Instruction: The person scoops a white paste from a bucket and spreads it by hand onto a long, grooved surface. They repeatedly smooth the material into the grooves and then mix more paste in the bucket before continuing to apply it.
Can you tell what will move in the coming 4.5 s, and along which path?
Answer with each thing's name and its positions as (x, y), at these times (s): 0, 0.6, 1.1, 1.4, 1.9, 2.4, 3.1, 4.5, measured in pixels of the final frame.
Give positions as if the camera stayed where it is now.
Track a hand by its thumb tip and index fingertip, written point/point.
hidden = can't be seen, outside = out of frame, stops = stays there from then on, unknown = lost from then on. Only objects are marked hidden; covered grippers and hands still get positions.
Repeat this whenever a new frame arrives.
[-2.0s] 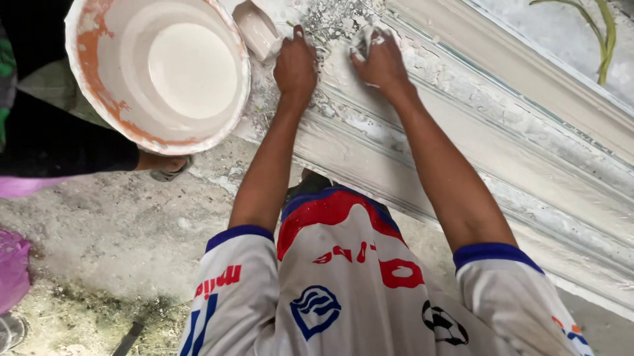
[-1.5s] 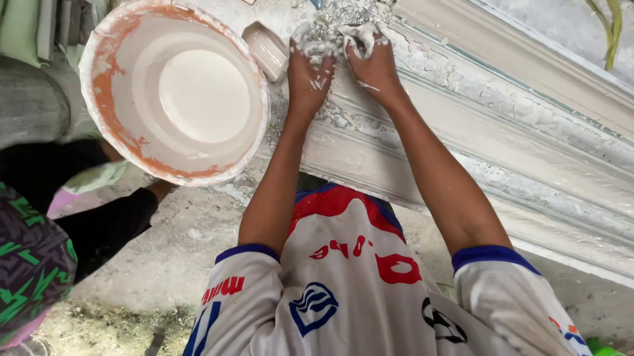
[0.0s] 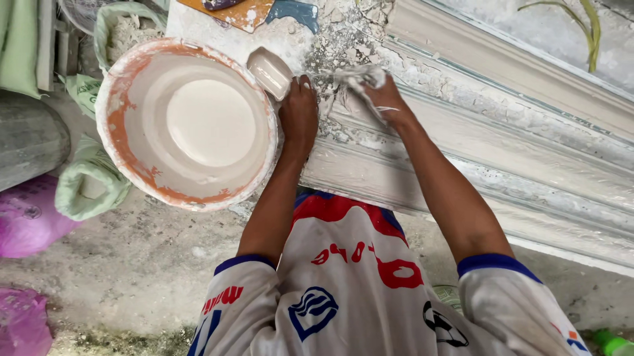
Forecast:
left hand: (309, 90)/(303, 79) (317, 111)/(314, 109) (335, 123)/(334, 118) (349, 118)/(343, 103) (378, 133)/(369, 114) (348, 125)/(343, 107) (340, 125)/(338, 108) (357, 118)/(347, 101)
right hand: (348, 86)/(349, 74) (350, 100)/(355, 89) (359, 105)/(366, 97) (366, 108)/(374, 102) (418, 130)/(422, 120) (414, 134)/(416, 126) (343, 104)/(348, 104) (402, 109)/(394, 94)

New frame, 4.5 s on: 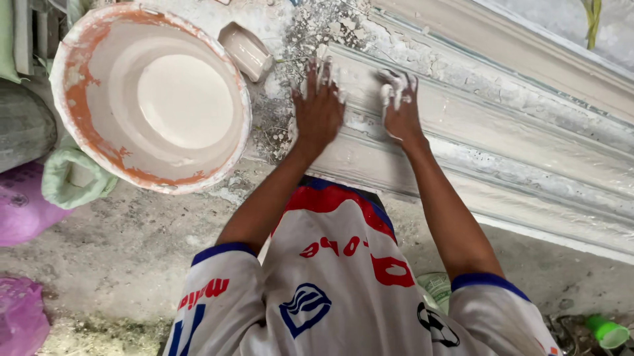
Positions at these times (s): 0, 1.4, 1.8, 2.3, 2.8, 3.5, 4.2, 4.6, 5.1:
orange plastic bucket coated in white plaster: (152, 98) (152, 98) (152, 98) (180, 83) (172, 98) (180, 100) (175, 99) (164, 99) (184, 94)
left hand: (344, 101)/(334, 83) (339, 102)/(330, 78) (237, 96)/(221, 74) (90, 93)/(82, 81) (116, 104)/(94, 84) (124, 107)/(107, 87) (117, 106)/(97, 84) (112, 106)/(92, 85) (125, 106)/(114, 88)
right hand: (390, 90)/(382, 75) (396, 124)/(417, 94) (377, 107)/(378, 82) (174, 80)/(195, 62) (217, 131)/(227, 115) (243, 124)/(253, 117) (224, 131)/(235, 125) (238, 73)/(231, 63) (208, 66)/(225, 60)

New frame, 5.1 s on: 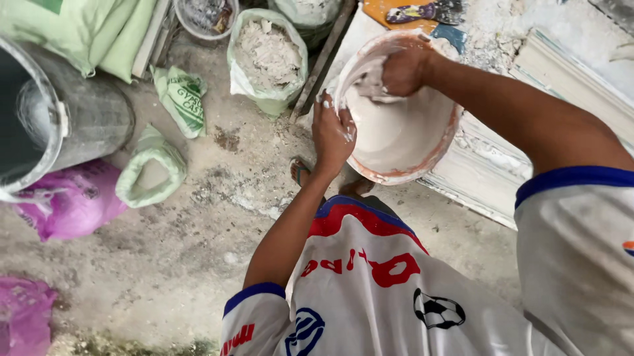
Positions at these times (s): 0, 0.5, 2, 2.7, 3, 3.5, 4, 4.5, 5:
orange plastic bucket coated in white plaster: (395, 107) (394, 105) (395, 107) (394, 110) (395, 108) (394, 109) (392, 112) (387, 114) (382, 114)
left hand: (340, 110)/(332, 95) (336, 107)/(331, 91) (337, 111)/(335, 98) (336, 114)/(335, 100) (337, 112)/(335, 99) (336, 112)/(333, 100) (335, 114)/(332, 100) (332, 113)/(328, 99) (326, 115)/(320, 99)
right hand: (378, 91)/(391, 88) (368, 117)/(370, 118) (386, 142)/(389, 139) (378, 116)/(377, 113) (362, 142)/(371, 145) (389, 142)/(392, 144) (364, 120)/(363, 115) (375, 123)/(374, 120) (344, 136)/(350, 140)

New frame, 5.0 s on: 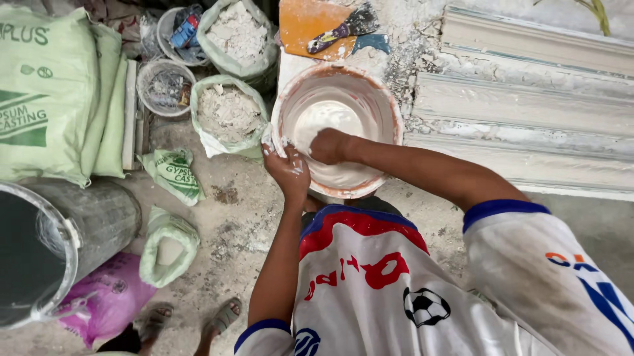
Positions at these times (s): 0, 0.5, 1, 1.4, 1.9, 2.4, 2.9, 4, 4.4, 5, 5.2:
orange plastic bucket coated in white plaster: (337, 130) (334, 134) (332, 134) (331, 133) (329, 132) (330, 135) (329, 131) (402, 55) (390, 65) (412, 60) (406, 64)
left hand: (287, 149)/(277, 137) (285, 151)/(276, 141) (283, 155)/(276, 147) (281, 152)/(275, 144) (279, 154)/(272, 144) (279, 146)/(274, 140) (270, 134)/(263, 138) (341, 73)/(332, 69) (368, 80)/(350, 78) (384, 69)/(389, 64) (377, 72)/(376, 66)
right hand: (320, 156)/(327, 157) (322, 161)/(325, 163) (316, 165)/(316, 167) (329, 146)/(330, 145) (318, 149)/(325, 154) (327, 134)/(328, 134) (390, 115)/(395, 117) (421, 38)/(427, 43) (425, 30)/(430, 35) (443, 37)/(450, 39) (437, 40)/(445, 42)

